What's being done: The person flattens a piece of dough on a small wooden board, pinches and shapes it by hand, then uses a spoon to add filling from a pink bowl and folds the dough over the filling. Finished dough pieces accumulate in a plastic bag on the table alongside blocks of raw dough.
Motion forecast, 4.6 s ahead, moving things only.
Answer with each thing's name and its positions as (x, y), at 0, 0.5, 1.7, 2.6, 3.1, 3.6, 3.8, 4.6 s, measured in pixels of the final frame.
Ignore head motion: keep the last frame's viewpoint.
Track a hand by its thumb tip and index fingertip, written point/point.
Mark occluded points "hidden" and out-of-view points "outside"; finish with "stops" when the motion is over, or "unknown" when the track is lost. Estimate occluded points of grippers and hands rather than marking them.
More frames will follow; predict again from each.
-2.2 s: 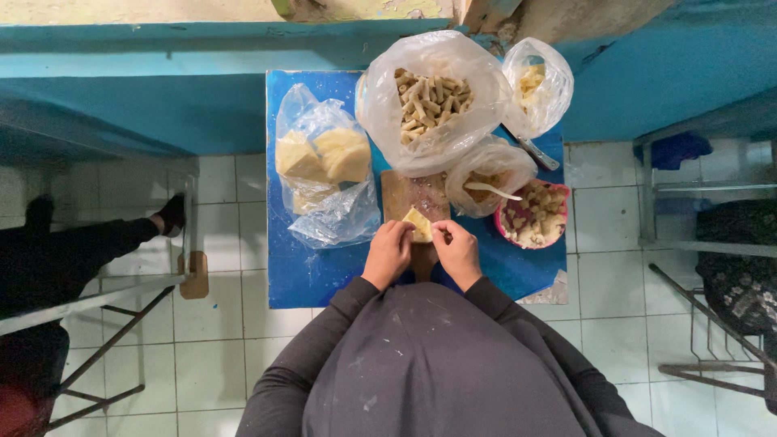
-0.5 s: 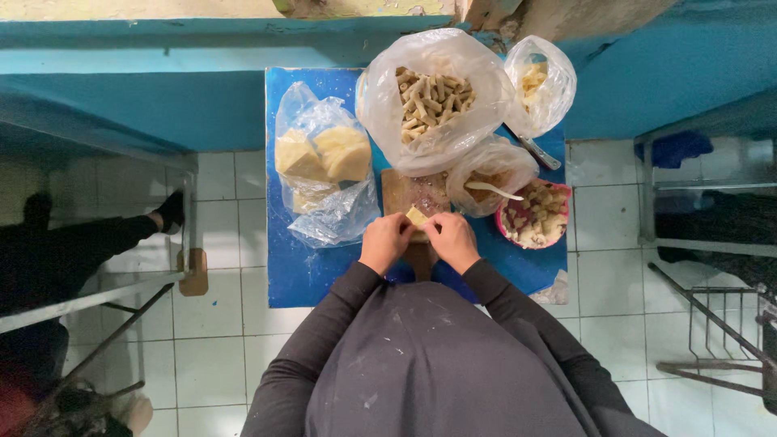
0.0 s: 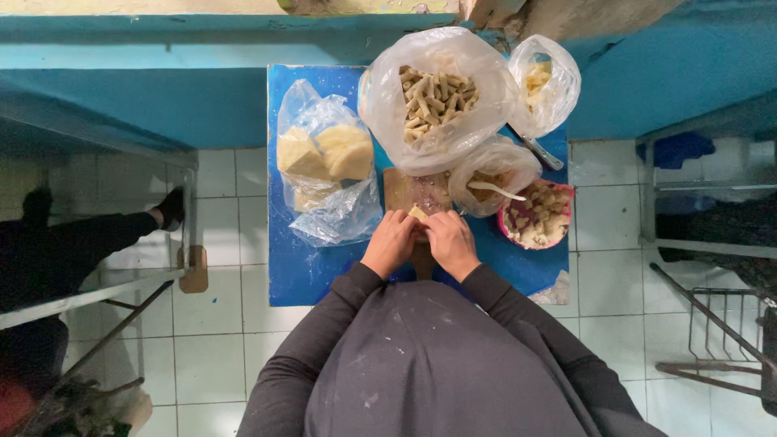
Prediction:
thin yellow dough wrapper: (418, 215) (419, 216) (416, 213) (415, 208) (419, 201) (430, 173) (424, 190) hidden
left hand: (416, 233)/(418, 227) (411, 222)/(412, 219) (406, 233)/(414, 220) (406, 224)/(411, 213) (404, 226)/(400, 214) (418, 215)/(415, 207) (425, 203)/(422, 173) (435, 186)/(434, 160)
right hand: (427, 230)/(424, 225) (422, 217)/(425, 215) (419, 220)/(416, 215) (422, 219)/(414, 209) (422, 202)/(422, 187) (445, 177)/(439, 173) (442, 189)/(438, 186) (524, 222)/(533, 214)

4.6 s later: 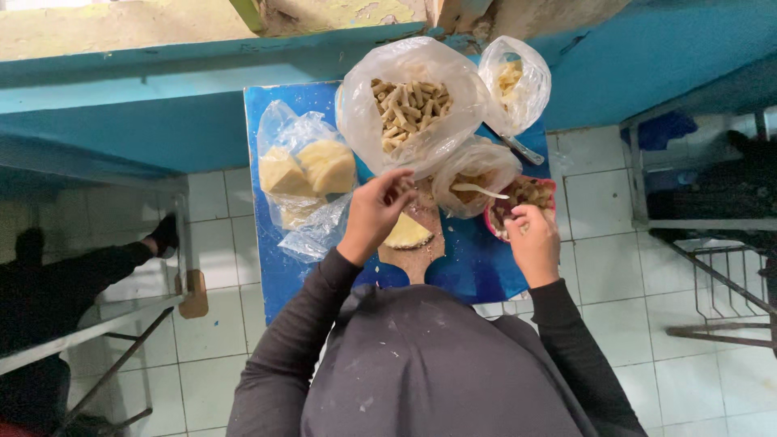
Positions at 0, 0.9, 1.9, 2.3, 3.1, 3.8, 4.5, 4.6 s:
left hand: (414, 195)/(411, 170) (392, 235)/(387, 214) (397, 240)/(384, 236) (396, 240)/(384, 236) (397, 239)/(384, 235) (396, 240)/(383, 236) (386, 237)/(381, 233) (386, 237)/(380, 233)
right hand: (508, 220)/(516, 212) (524, 224)/(517, 213) (425, 232)/(404, 208) (423, 235)/(399, 214) (471, 243)/(486, 209) (488, 245)/(468, 229) (407, 258)/(399, 235) (408, 254)/(403, 229)

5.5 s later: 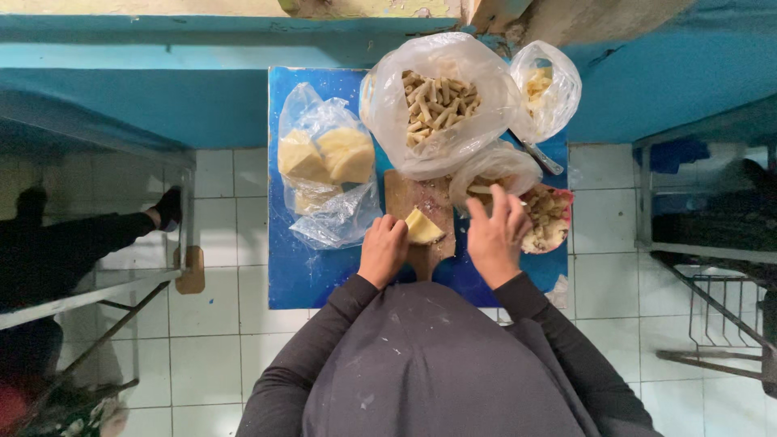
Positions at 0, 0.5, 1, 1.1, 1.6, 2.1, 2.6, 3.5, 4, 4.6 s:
white plastic spoon: (488, 191) (495, 191) (503, 202) (503, 203) (437, 224) (434, 228) (447, 221) (491, 200) stops
left hand: (406, 234)/(403, 232) (407, 234)/(403, 223) (408, 234)/(404, 224) (408, 234)/(403, 222) (405, 234)/(401, 220) (406, 234)/(401, 218) (406, 234)/(402, 217) (412, 232)/(416, 212) (412, 233)/(415, 222) (415, 229)/(414, 219)
right hand: (475, 222)/(471, 205) (502, 197)/(502, 188) (515, 201)/(516, 198) (520, 203)/(517, 200) (455, 231)/(453, 225) (451, 243)/(444, 231) (472, 228)/(470, 222) (441, 234)/(444, 233) (428, 230)/(432, 224) (426, 230)/(430, 220)

